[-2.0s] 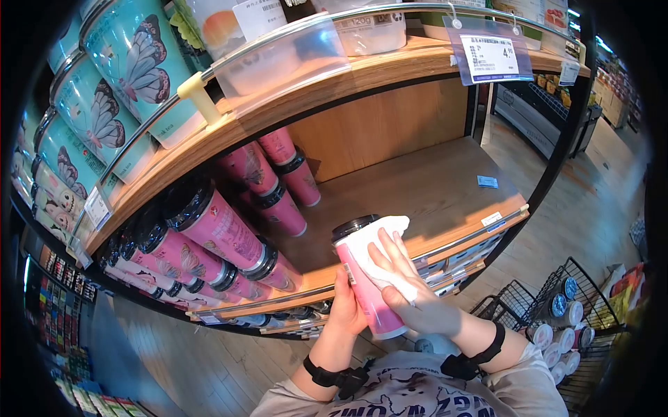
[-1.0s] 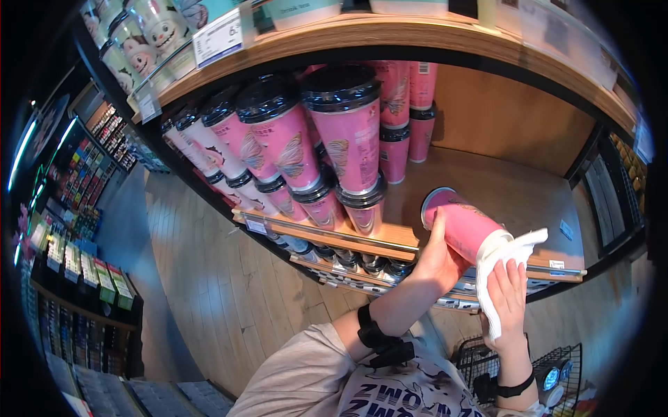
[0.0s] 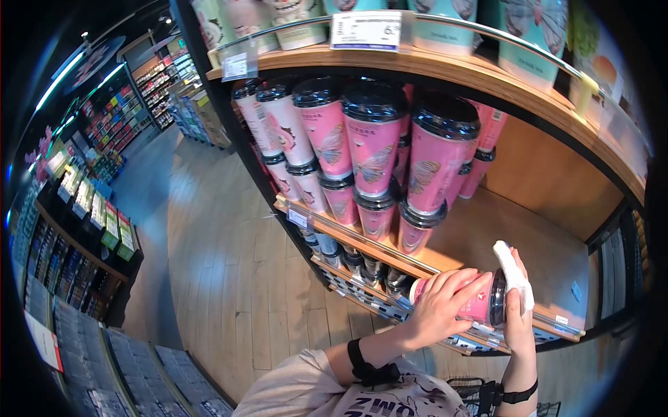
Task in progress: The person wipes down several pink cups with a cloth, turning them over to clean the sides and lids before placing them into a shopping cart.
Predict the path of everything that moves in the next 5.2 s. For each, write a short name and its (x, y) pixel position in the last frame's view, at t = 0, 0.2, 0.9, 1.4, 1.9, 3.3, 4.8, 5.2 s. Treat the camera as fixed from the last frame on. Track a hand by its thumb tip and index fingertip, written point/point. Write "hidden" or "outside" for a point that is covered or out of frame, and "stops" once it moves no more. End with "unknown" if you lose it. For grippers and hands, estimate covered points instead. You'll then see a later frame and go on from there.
white cloth: (515, 276) (510, 282) (511, 276) (533, 291) (501, 363) hidden (497, 383) (556, 344)
pink butterfly cup with black lid: (464, 297) (457, 289) (457, 310) (483, 281) (506, 306) outside hidden hidden
pink butterfly cup with black lid: (438, 154) (438, 154) (438, 154) (438, 154) (438, 154) hidden (455, 156) (552, 292)
left hand: (466, 318)/(484, 274) (452, 312)/(467, 266) (451, 321)/(450, 311) (478, 310)/(480, 277) (496, 310)/(506, 305) unknown
right hand: (515, 289)/(506, 260) (515, 276)/(505, 265) (523, 280)/(502, 269) (539, 296)/(530, 275) (487, 385)/(484, 370) unknown

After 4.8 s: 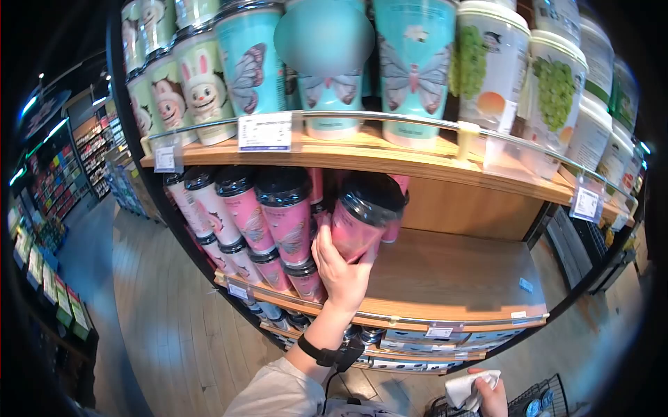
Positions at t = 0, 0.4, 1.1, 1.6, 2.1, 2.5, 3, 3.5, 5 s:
white cloth: (468, 389) (508, 340) (543, 338) (571, 334) (524, 334) (498, 374) (537, 323) (536, 326) (528, 311)
pink butterfly cup with black lid: (361, 217) (473, 306) (498, 328) (497, 336) (485, 360) (487, 341) (492, 351) (495, 353) (475, 363)
left hand: (369, 248)/(327, 224) (483, 349)/(454, 295) (505, 365)/(493, 315) (501, 372)/(493, 323) (461, 374)/(501, 342) (466, 363)/(490, 322) (485, 377)/(495, 328) (490, 381)/(499, 330) (487, 339)/(489, 331)
right hand: (476, 383)/(471, 376) (522, 340)/(517, 322) unknown

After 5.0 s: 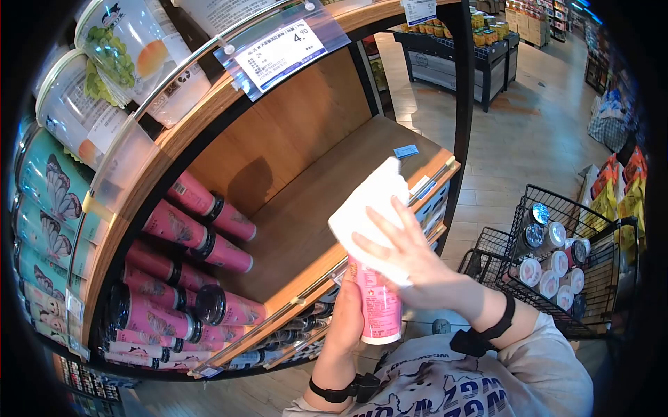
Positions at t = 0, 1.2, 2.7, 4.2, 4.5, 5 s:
white cloth: (371, 214) (338, 296) (393, 220) (403, 285) (344, 264) (401, 262)
pink butterfly cup with black lid: (378, 297) (326, 258) (356, 280) (304, 276) (304, 270) (302, 276)
left hand: (348, 280)/(363, 256) (295, 282)/(337, 261) (376, 304)/(335, 268) (279, 275)/(309, 260) (283, 277)/(318, 255) (282, 284)/(310, 261)
right hand: (383, 272)/(357, 239) (368, 345)/(333, 337) (413, 286)/(386, 239) (420, 263)/(392, 263) (362, 303)/(337, 273) (418, 237)/(402, 239)

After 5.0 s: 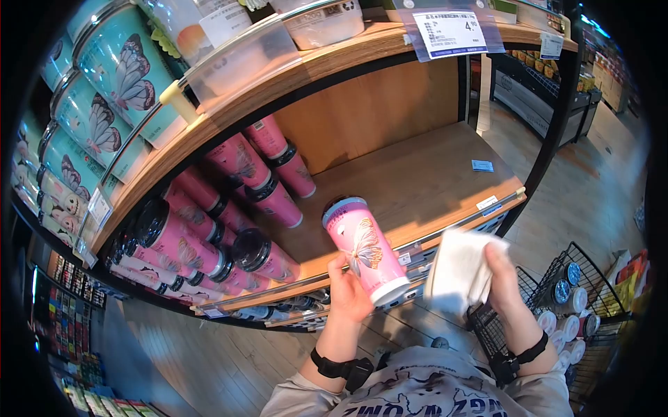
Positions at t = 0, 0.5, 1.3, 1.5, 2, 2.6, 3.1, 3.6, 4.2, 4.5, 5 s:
white cloth: (460, 269) (385, 287) (398, 255) (427, 250) (406, 264) (449, 232) (375, 295) (455, 259) (354, 312) (378, 329) (466, 349)
pink butterfly cup with black lid: (364, 250) (358, 257) (372, 302) (374, 299) (387, 307) (379, 294) (351, 258) (324, 278) (305, 274) (327, 278) (477, 303)
left hand: (342, 252)/(376, 238) (348, 279)/(384, 259) (344, 301)/(384, 275) (354, 321)/(384, 279) (386, 317)/(381, 281) (351, 280)/(389, 271) (333, 263)/(375, 253) (327, 271)/(333, 253) (313, 276)/(328, 258) (337, 274)/(350, 253) (453, 296)/(453, 267)
right hand: (485, 250)/(467, 247) (408, 336)/(377, 317) (397, 298)/(386, 268) (441, 247)/(424, 229) (410, 305)/(389, 282) (455, 250)/(435, 213) (396, 352)/(364, 334) (477, 257)/(457, 246) (368, 356)/(333, 326) (385, 362)/(371, 342) (493, 312)/(469, 312)

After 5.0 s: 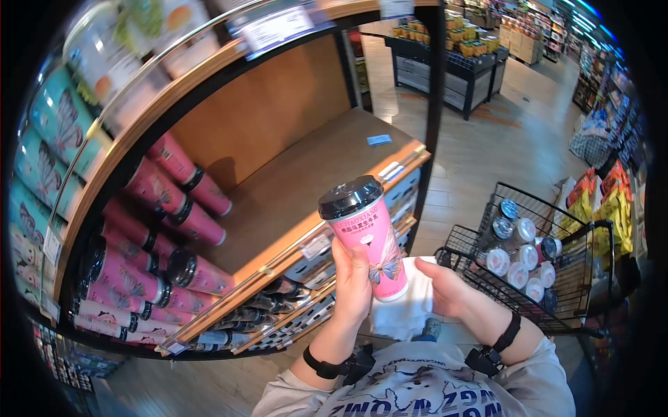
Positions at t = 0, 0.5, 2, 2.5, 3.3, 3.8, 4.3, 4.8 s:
white cloth: (407, 302) (555, 247) (378, 278) (352, 278) (280, 226) (336, 260) (257, 245) (332, 237)
pink butterfly cup with black lid: (365, 238) (494, 227) hidden hidden (497, 243) stops
pink butterfly cup with black lid: (200, 274) (200, 274) (200, 274) (208, 260) (295, 267) (272, 267) (283, 287) (267, 276)
left hand: (354, 247)/(352, 225) (497, 227)/(486, 217) (225, 295)/(198, 301) (226, 270)/(192, 277) (301, 292)/(268, 259) (279, 297)/(236, 271) (299, 307)/(255, 272) (284, 302)/(243, 270)
right hand: (418, 258)/(395, 266) (569, 232)/(556, 230) (393, 257)/(376, 250) (365, 260)/(354, 251) (295, 260)/(276, 229) (327, 221)/(316, 236) (289, 277)/(256, 258) (343, 206)/(325, 213)

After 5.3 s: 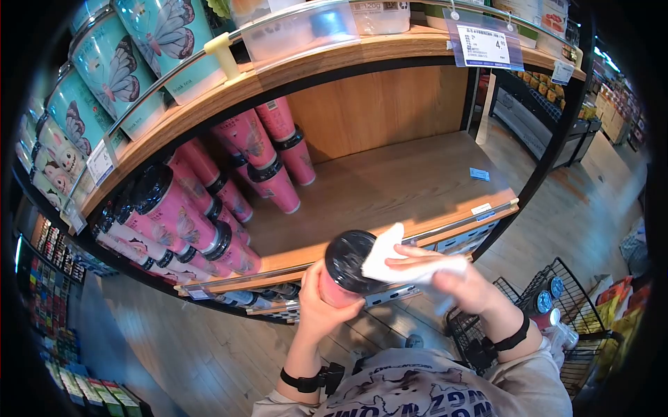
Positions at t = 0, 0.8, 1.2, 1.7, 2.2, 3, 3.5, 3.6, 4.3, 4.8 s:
white cloth: (402, 262) (361, 241) (360, 294) (421, 243) (419, 259) (420, 258) (419, 258) (419, 258) (421, 260) (417, 264)
pink butterfly cup with black lid: (348, 270) (356, 302) (341, 252) (342, 254) (371, 255) (376, 260) (373, 262) (373, 262) (374, 261) (370, 267)
left hand: (360, 302)/(330, 259) (308, 267)/(350, 253) (300, 264)/(359, 254) (351, 276)/(324, 240) (381, 298)/(338, 242) (392, 297)/(343, 241) (393, 298)/(341, 240) (392, 299)/(341, 240) (392, 304)/(341, 246) (387, 305)/(337, 247)
right hand: (433, 278)/(401, 257) (364, 300)/(339, 271) (393, 341)/(351, 331) (452, 234)/(428, 226) (415, 258)/(386, 244) (407, 254)/(374, 254) (405, 253)/(375, 249) (405, 253)/(375, 250) (407, 257)/(374, 251) (403, 258)/(371, 256)

